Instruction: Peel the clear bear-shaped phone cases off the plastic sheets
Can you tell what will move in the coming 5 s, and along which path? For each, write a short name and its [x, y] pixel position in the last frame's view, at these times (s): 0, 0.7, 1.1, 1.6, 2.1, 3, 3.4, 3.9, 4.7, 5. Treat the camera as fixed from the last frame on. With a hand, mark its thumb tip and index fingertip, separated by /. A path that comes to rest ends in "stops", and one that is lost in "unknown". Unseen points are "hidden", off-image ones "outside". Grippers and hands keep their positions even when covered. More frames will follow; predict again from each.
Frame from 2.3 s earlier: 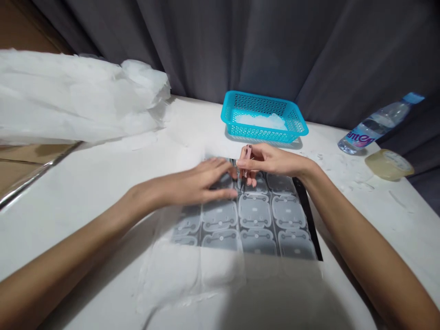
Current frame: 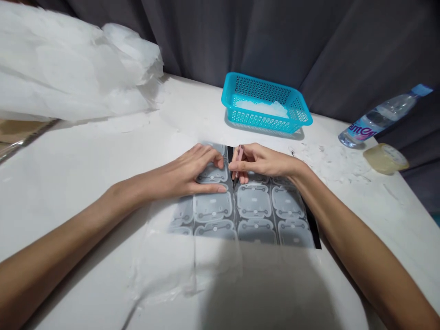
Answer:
pink thread snips: [238, 165] [237, 167] [237, 168] [238, 168] [237, 168] [238, 170] [238, 174] [237, 175] [237, 177] [238, 180]
left hand: [225, 191]/[220, 170] [226, 191]/[221, 171] [225, 192]/[221, 172] [225, 192]/[221, 171] [225, 192]/[221, 171] [225, 192]/[222, 172] [224, 192]/[221, 172] [225, 192]/[222, 172] [225, 193]/[222, 172] [225, 213]/[229, 180]
right hand: [227, 172]/[236, 174] [224, 175]/[236, 175] [223, 176]/[235, 175] [226, 179]/[235, 176] [224, 179]/[236, 177] [225, 179]/[235, 178] [224, 186]/[236, 183] [223, 187]/[235, 183] [224, 188]/[236, 186] [224, 193]/[237, 191]

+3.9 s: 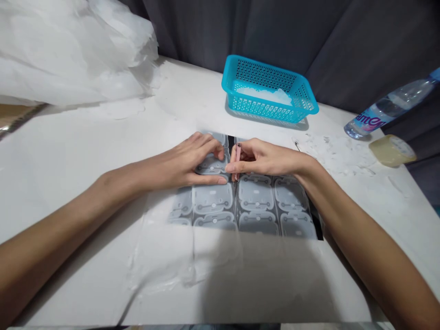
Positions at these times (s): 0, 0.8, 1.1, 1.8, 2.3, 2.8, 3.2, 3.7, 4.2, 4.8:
pink thread snips: [237, 164] [237, 166] [238, 169] [235, 174] [239, 182] [239, 179] [239, 180] stops
left hand: [224, 183]/[221, 162] [224, 183]/[221, 162] [225, 204]/[229, 170] [219, 217]/[231, 170] [218, 217]/[226, 176] [218, 217]/[225, 175] [218, 218]/[226, 175] [218, 217]/[226, 176] stops
right hand: [222, 177]/[235, 173] [223, 178]/[236, 176] [223, 183]/[237, 182] [220, 188]/[235, 185] [220, 195]/[238, 192] [217, 187]/[237, 191] [217, 191]/[237, 191] [220, 194]/[236, 190] stops

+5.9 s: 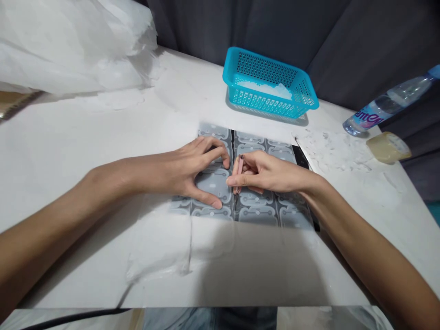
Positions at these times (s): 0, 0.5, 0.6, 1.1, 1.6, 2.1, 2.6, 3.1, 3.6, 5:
pink thread snips: [239, 178] [241, 177] [241, 178] [240, 183] [240, 183] [240, 190] [244, 184] [250, 189] [236, 196] [233, 192]
translucent plastic sheet of bear-shaped cases: [195, 203] [194, 202] [194, 202] [194, 203] [194, 203] [193, 207] [194, 214] [192, 214] [191, 214] [185, 206]
left hand: [219, 205]/[227, 169] [214, 205]/[223, 169] [214, 206]/[223, 169] [215, 206]/[224, 168] [215, 207]/[224, 169] [228, 208]/[240, 187] [229, 216]/[235, 205] [230, 215]/[228, 215] [229, 215]/[239, 212] [225, 209]/[225, 202]
right hand: [221, 187]/[235, 185] [221, 187]/[237, 188] [220, 188]/[235, 190] [218, 195]/[236, 195] [217, 195]/[238, 196] [222, 202]/[234, 195] [232, 187]/[241, 187] [238, 197]/[243, 191] [223, 207]/[235, 198] [219, 204]/[230, 198]

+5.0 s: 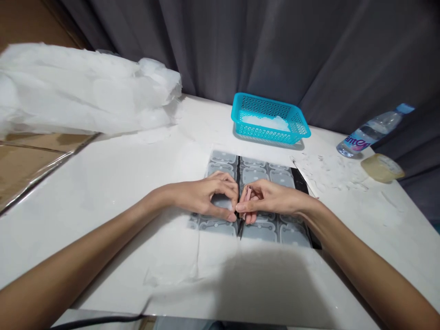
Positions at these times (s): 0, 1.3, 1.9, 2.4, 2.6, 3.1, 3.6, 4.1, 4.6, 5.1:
pink thread snips: [244, 208] [243, 218] [244, 216] [246, 222] [244, 228] [242, 229] [242, 228] [245, 231] [249, 219] [251, 215]
left hand: [238, 223]/[237, 218] [234, 233]/[232, 221] [234, 232]/[229, 219] [234, 231]/[228, 218] [234, 231]/[228, 217] [234, 232]/[232, 220] [235, 233]/[230, 219] [234, 231]/[227, 216] [233, 237]/[221, 221] [230, 240]/[219, 220]
right hand: [234, 217]/[241, 214] [229, 227]/[239, 224] [231, 224]/[241, 224] [231, 231]/[241, 227] [229, 239]/[241, 231] [227, 242]/[241, 234] [224, 239]/[241, 237] [227, 241]/[241, 237] [233, 225]/[247, 226] [234, 224]/[247, 223]

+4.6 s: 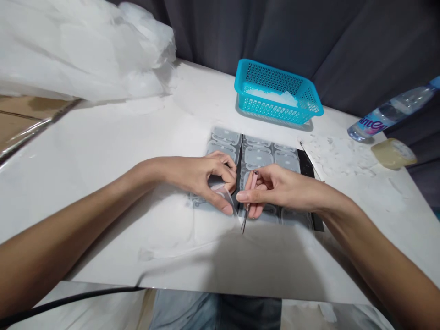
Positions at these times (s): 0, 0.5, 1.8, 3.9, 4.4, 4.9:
pink thread snips: [250, 199] [252, 195] [246, 200] [272, 126] [293, 114] [289, 126]
translucent plastic sheet of bear-shaped cases: [203, 202] [202, 202] [201, 202] [100, 132] [35, 104] [87, 124]
left hand: [231, 217]/[219, 201] [228, 220]/[216, 200] [226, 218]/[219, 202] [108, 61]/[109, 77] [83, 53]/[79, 33] [94, 83]/[83, 53]
right hand: [232, 205]/[247, 207] [233, 203]/[247, 203] [229, 203]/[245, 203] [267, 125]/[264, 125] [297, 107]/[300, 106] [297, 120]/[298, 129]

